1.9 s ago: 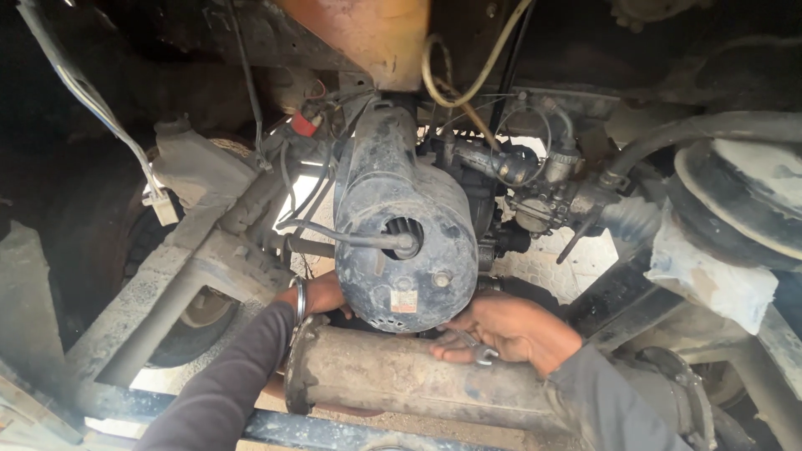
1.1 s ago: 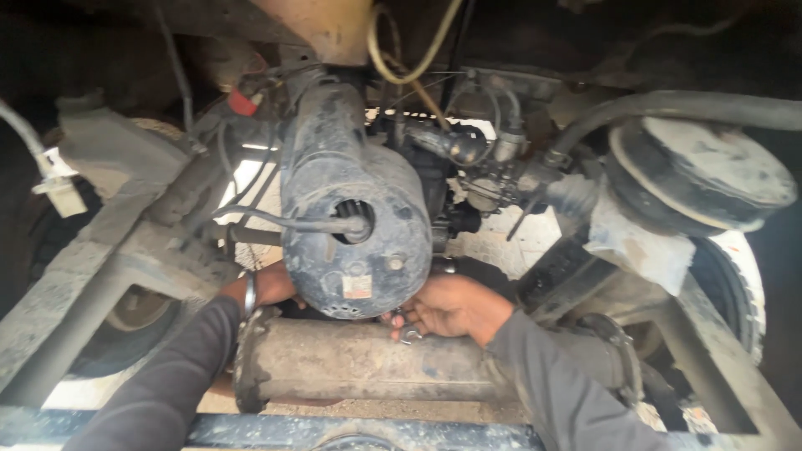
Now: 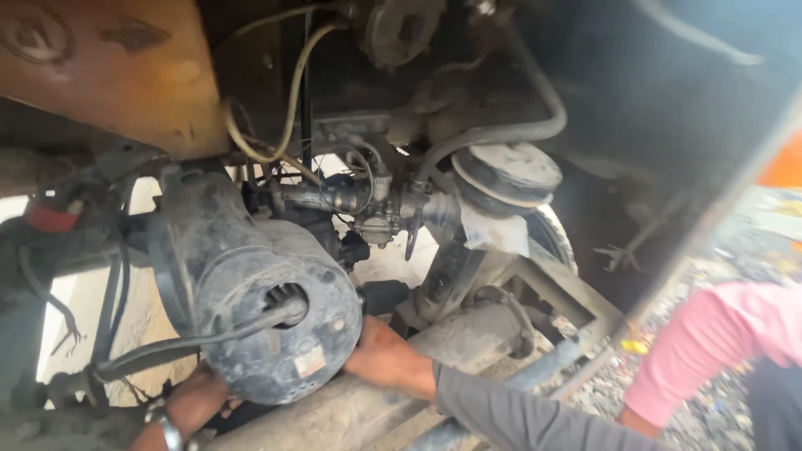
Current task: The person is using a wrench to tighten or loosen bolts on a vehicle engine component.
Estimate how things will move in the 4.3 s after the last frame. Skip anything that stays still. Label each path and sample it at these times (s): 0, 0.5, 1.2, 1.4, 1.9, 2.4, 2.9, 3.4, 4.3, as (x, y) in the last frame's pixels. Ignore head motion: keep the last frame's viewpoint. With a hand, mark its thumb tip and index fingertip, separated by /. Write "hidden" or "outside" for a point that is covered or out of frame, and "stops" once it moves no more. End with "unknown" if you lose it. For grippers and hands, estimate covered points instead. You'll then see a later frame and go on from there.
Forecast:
silver metal wrench: hidden hidden hidden hidden hidden (366, 318) (201, 355) (190, 355) (170, 355)
left hand: (241, 375)/(237, 392) (259, 361)/(271, 361) (260, 375)/(266, 369) (269, 373)/(276, 363) (205, 417)/(201, 419) outside outside outside outside
right hand: (339, 348)/(339, 338) (336, 363)/(331, 354) (330, 321)/(324, 307) (321, 329)/(310, 306) (349, 325)/(363, 310) (302, 359)/(294, 341) (144, 374)/(173, 345) (112, 367)/(134, 344) (213, 371)/(193, 351)

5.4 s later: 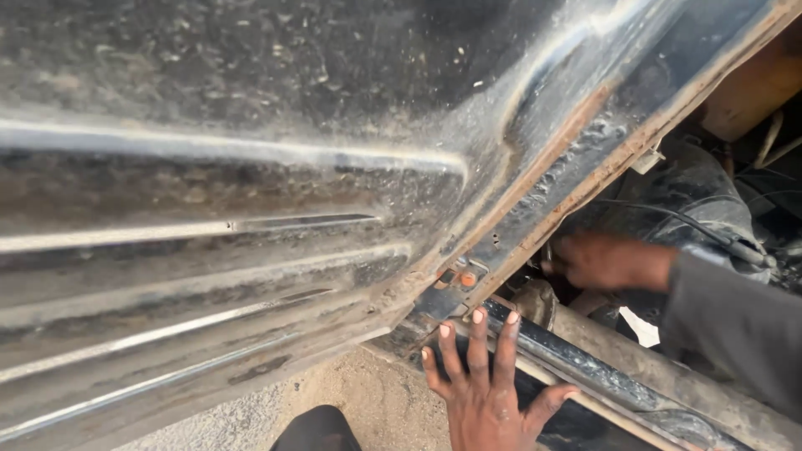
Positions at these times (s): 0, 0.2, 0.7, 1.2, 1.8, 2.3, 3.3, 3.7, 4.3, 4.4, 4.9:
silver metal wrench: (548, 256) hidden hidden hidden hidden (548, 292) (605, 194) (577, 237) (574, 275) stops
right hand: (556, 281)/(554, 260) (542, 260)/(525, 248) (591, 307)/(566, 281) (545, 256)/(532, 254) (553, 275)/(533, 258) (569, 312)/(543, 265) (610, 198)/(618, 215) (565, 230)/(578, 237) (549, 252)/(543, 246) (552, 252)/(542, 247) (576, 280)/(566, 259)

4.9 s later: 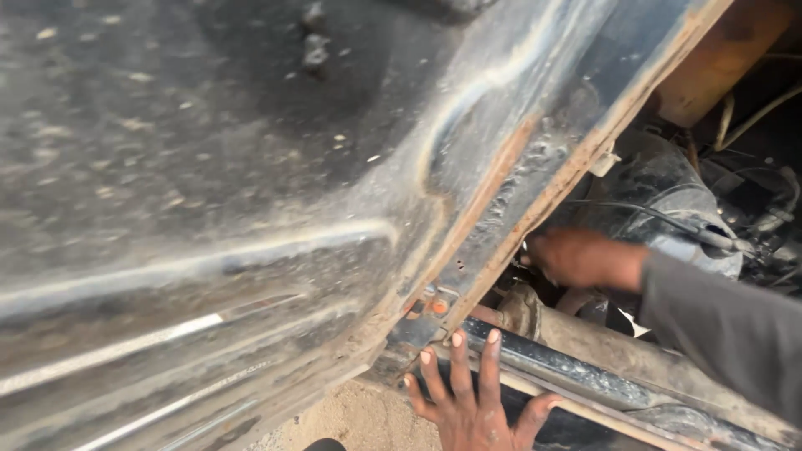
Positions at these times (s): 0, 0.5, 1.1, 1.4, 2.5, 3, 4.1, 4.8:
silver metal wrench: (549, 273) (547, 271) (541, 287) hidden hidden hidden hidden hidden
right hand: (548, 277)/(537, 257) (513, 238)/(504, 233) (565, 296)/(538, 272) (534, 256)/(518, 245) (517, 258)/(515, 252) (540, 298)/(540, 295) (539, 295)/(542, 294) (544, 305)/(541, 300)

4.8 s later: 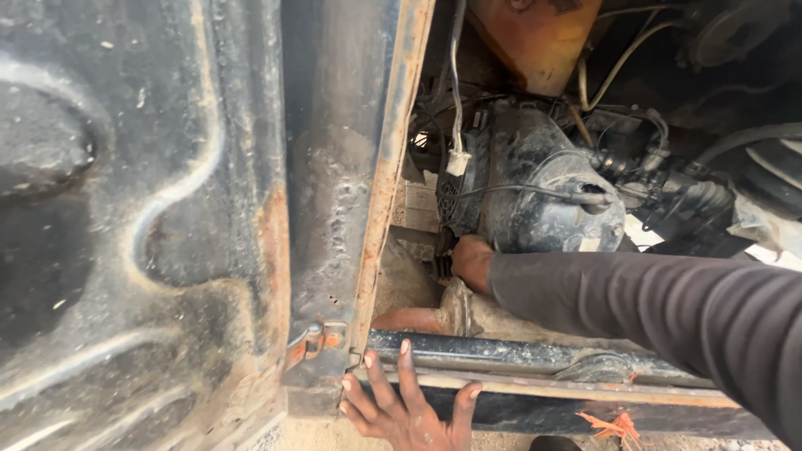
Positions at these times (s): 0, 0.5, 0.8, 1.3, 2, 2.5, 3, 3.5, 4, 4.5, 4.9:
silver metal wrench: hidden hidden hidden (422, 231) (478, 249) (478, 249) (478, 250) (478, 251) hidden hidden hidden
left hand: (474, 385)/(400, 348) (473, 385)/(399, 347) (470, 386)/(394, 347) (469, 390)/(398, 356) (473, 382)/(403, 346) (479, 390)/(408, 348) (486, 386)/(412, 350) (486, 386)/(415, 345) (491, 385)/(419, 345) (488, 382)/(418, 340) (483, 383)/(414, 342)
right hand: (479, 277)/(476, 272) (472, 277)/(471, 274) (460, 274)/(459, 271) (441, 234)/(456, 245) (449, 244)/(455, 239) (465, 263)/(465, 258) (439, 250)/(448, 244) (437, 239)/(432, 240) (442, 249)/(439, 232) (434, 235)/(420, 235) (493, 277)/(483, 269)

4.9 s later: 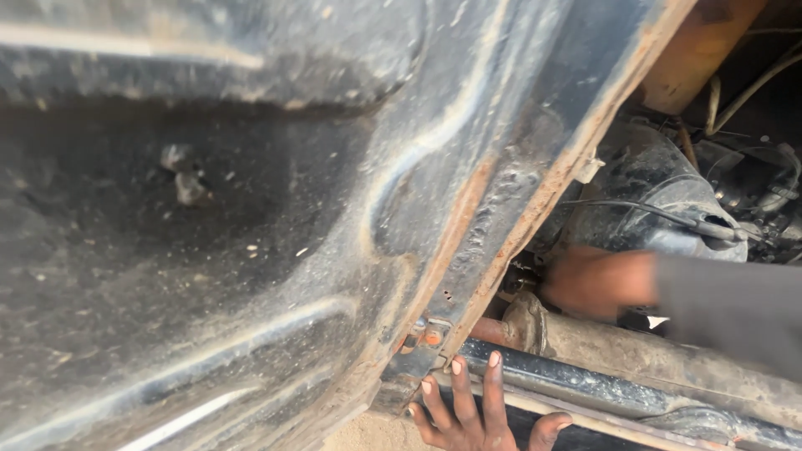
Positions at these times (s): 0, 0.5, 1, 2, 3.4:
silver metal wrench: hidden hidden (558, 266) (544, 280) hidden
right hand: (576, 307)/(563, 297) (508, 255)/(496, 250) (522, 248)/(515, 248) (568, 304)/(566, 289) (525, 258)/(511, 252)

